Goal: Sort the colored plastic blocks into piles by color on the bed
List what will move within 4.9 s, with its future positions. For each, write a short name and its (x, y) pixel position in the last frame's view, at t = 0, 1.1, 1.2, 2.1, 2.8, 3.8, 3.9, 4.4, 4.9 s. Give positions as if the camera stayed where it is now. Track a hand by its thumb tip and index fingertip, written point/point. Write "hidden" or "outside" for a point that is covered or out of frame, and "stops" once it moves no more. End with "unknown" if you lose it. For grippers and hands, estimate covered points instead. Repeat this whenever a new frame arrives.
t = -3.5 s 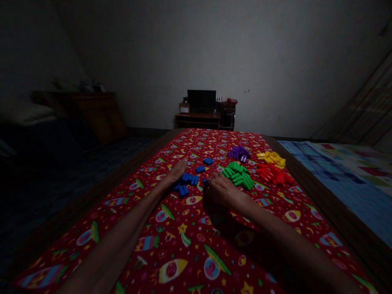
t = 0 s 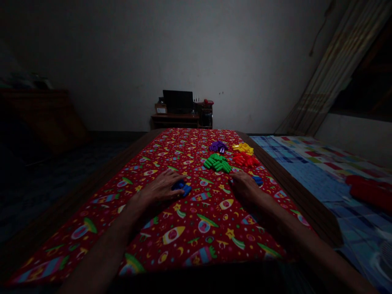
bunch of blue plastic blocks: (182, 188) (182, 190) (181, 189) (170, 184) (177, 181) (163, 186) (163, 186) (166, 190) (178, 184)

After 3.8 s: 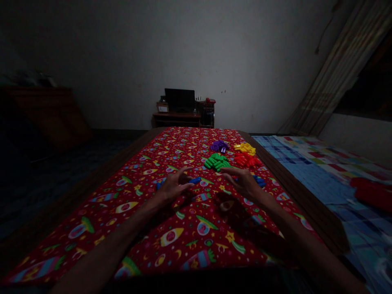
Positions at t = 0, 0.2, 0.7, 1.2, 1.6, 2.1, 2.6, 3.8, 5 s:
bunch of blue plastic blocks: (160, 185) (160, 185) (165, 189) (178, 184) (190, 191) (247, 174) (249, 182) stops
left hand: (193, 184)/(193, 169) (199, 191)/(201, 176) (169, 184)/(169, 176) (182, 183)/(183, 173) (195, 192)/(196, 174) (195, 208)/(202, 190) (197, 197)/(201, 186) (192, 185)/(196, 182) (157, 170)/(157, 170)
right hand: (225, 175)/(220, 173) (203, 196)/(195, 189) (261, 182)/(261, 183) (245, 172)/(243, 176) (195, 192)/(190, 184) (249, 168)/(246, 170) (245, 171)/(241, 174) (260, 156)/(257, 158) (265, 159)/(262, 165)

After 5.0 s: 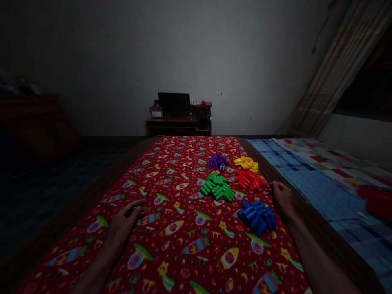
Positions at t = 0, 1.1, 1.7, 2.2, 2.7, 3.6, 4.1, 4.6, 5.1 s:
bunch of blue plastic blocks: (257, 216) (257, 216) (257, 216) (257, 216) (253, 207) (246, 193) (193, 190) (172, 197) (158, 213)
bunch of green plastic blocks: (217, 187) (217, 187) (217, 187) (217, 187) (217, 187) (213, 196) (160, 194) (159, 194) (146, 191)
bunch of purple plastic blocks: (217, 162) (217, 162) (217, 162) (217, 162) (207, 166) (185, 174) hidden hidden hidden
bunch of yellow plastic blocks: (246, 163) (246, 163) (246, 163) hidden hidden (194, 180) (176, 169) (173, 170) (167, 166)
bunch of red plastic blocks: (251, 180) (251, 180) (251, 180) (251, 180) (244, 181) (232, 181) (182, 176) (181, 180) (155, 179)
left hand: (143, 207)/(144, 203) (142, 207)/(143, 204) (143, 207)/(144, 205) (145, 207)/(147, 208) (148, 210)/(149, 210) (262, 216)/(259, 213) (191, 202)/(193, 194) (156, 240)/(155, 209) (147, 186)/(142, 172)
right hand: (272, 181)/(269, 186) (272, 182)/(268, 186) (272, 168)/(267, 166) unknown

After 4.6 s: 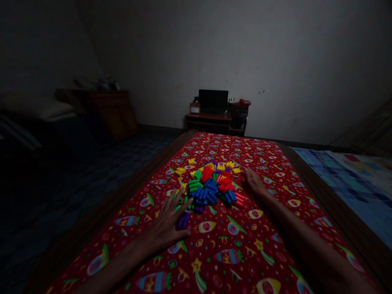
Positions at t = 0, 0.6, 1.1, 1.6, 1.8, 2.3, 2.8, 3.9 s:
bunch of blue plastic blocks: (207, 194) (193, 205) (198, 199) (187, 208) (190, 208) (180, 211) (178, 215) (189, 231)
bunch of green plastic blocks: (194, 186) (183, 181) (179, 191) (173, 193) (174, 192) (176, 190) (177, 188) hidden
bunch of purple plastic blocks: hidden hidden (205, 169) (191, 177) hidden hidden hidden (184, 198)
bunch of yellow plastic blocks: (211, 167) (206, 163) (197, 163) (197, 170) (198, 175) (203, 170) (198, 169) (183, 180)
bunch of red plastic blocks: (217, 179) (194, 172) (202, 181) (199, 191) (194, 188) (183, 172) (178, 172) hidden
left hand: (189, 231)/(191, 201) (187, 177)/(183, 163) (192, 157)/(195, 158) (191, 155)/(194, 159) (179, 192)/(183, 177) (182, 178)/(185, 169) (174, 175)/(172, 163) (177, 235)/(174, 194)

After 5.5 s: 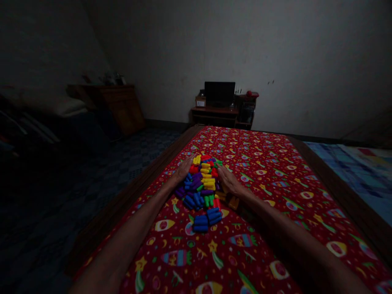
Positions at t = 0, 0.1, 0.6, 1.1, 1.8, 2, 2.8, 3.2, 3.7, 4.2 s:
bunch of blue plastic blocks: (198, 206) (199, 206) (193, 209) (192, 201) (194, 185) (197, 186) (190, 186) stops
bunch of purple plastic blocks: (195, 181) (196, 182) hidden hidden hidden hidden (206, 173) stops
bunch of yellow plastic blocks: (207, 176) (208, 176) (202, 173) (203, 171) (201, 162) stops
left hand: (192, 159)/(199, 157) (185, 165)/(191, 160) (182, 186)/(182, 172) (200, 209)/(198, 184) (201, 190)/(200, 171) (184, 178)/(183, 167) (170, 170)/(172, 165) stops

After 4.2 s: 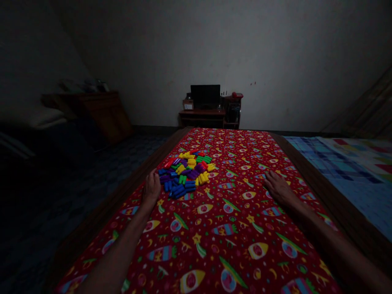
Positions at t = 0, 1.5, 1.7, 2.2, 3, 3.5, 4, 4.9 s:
bunch of blue plastic blocks: (176, 188) (176, 188) (176, 188) (176, 188) (211, 205) (222, 186) (220, 186) (212, 184)
bunch of green plastic blocks: (203, 159) (203, 159) (203, 159) (241, 159) stops
bunch of yellow plastic blocks: (189, 163) (189, 163) (189, 163) (242, 179) (245, 180) (244, 176) (246, 168) (246, 168)
right hand: (269, 180)/(268, 172) (277, 182)/(278, 175) (277, 183)/(277, 175) (277, 182)/(277, 175) (277, 181)/(278, 174) (277, 181)/(276, 174) (276, 181)/(277, 174) (269, 175)/(264, 169)

